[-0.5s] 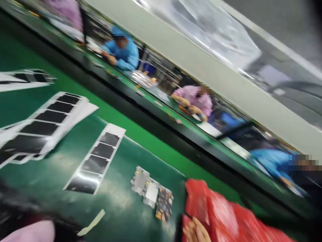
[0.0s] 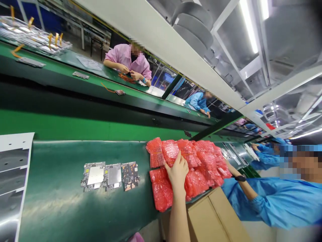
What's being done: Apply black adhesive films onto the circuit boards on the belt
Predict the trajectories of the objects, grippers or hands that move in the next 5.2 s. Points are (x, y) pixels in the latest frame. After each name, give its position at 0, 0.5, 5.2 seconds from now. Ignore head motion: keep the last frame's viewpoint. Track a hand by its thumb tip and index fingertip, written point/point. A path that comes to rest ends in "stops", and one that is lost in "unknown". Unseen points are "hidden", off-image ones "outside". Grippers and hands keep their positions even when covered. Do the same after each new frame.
red bubble wrap bag: (171, 152) (143, 173) hidden
right hand: (169, 155)/(175, 152) (143, 184)/(148, 165) (110, 203)/(108, 187)

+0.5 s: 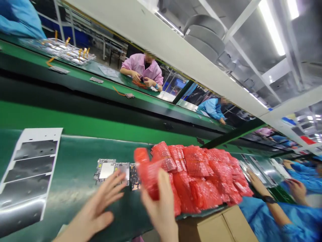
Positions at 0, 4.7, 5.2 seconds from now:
circuit board: hidden (109, 206) (118, 204)
right hand: (150, 183)/(156, 166) (118, 197)/(118, 183) (122, 200)/(123, 186)

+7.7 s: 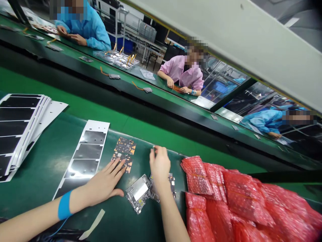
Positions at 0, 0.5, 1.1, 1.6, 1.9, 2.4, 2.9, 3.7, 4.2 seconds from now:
circuit board: (153, 152) (146, 153) (149, 154) (149, 154) (149, 154) (149, 154) (149, 153) (144, 154) (144, 154)
circuit board: (138, 190) (141, 188) (118, 187) (115, 182) (112, 178) (111, 184) stops
circuit board: (136, 201) (136, 201) (138, 202) (139, 172) (140, 171) (145, 170) (145, 171) (140, 171) hidden
circuit board: hidden hidden hidden (156, 193) (156, 190) (166, 193) (133, 199) stops
circuit board: (172, 186) (172, 186) (172, 186) (172, 186) (172, 186) (172, 186) (168, 192) (163, 152) (164, 157)
circuit board: (153, 178) (153, 178) (153, 178) (153, 178) (153, 178) (153, 178) (153, 178) (153, 178) (165, 183)
left hand: (124, 195)/(126, 169) (140, 209)/(140, 186) (112, 173)/(112, 174) (119, 222)/(130, 190) (122, 218)/(132, 180) (143, 198)/(147, 174) (150, 172)/(155, 156) (142, 204)/(152, 178) (158, 185)/(164, 163)
right hand: (150, 150)/(149, 150) (148, 160)/(140, 149) (138, 217)/(131, 195) (142, 161)/(136, 164) (146, 184)/(149, 166) (174, 195)/(168, 189) (163, 191)/(172, 182) (166, 154)/(161, 151) (161, 186)/(166, 175)

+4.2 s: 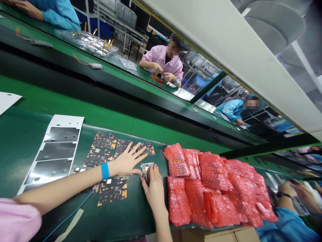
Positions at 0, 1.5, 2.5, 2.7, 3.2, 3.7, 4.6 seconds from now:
white backing sheet with black films: (54, 153) (54, 153) (12, 202) (62, 154) (145, 178) (136, 175) (129, 177)
circuit board: (147, 172) (144, 166) (143, 162) stops
left hand: (141, 175)/(146, 155) (105, 198)/(111, 163) (71, 156)/(76, 133) (81, 164)/(73, 132) (128, 170)/(130, 158) (130, 172)/(132, 168) (128, 169)/(132, 166)
right hand: (145, 176)/(150, 165) (121, 182)/(120, 168) (83, 152)/(83, 146) (122, 149)/(123, 145) (136, 180)/(135, 167) (138, 178)/(144, 165) (145, 166)/(145, 173)

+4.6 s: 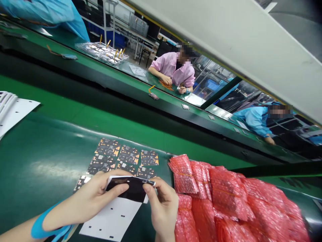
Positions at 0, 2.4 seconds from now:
white backing sheet with black films: (120, 205) (70, 218)
black adhesive film: (128, 188) (140, 182)
left hand: (126, 185)/(131, 180) (96, 209)/(125, 189)
right hand: (145, 183)/(144, 191) (162, 176)/(177, 162)

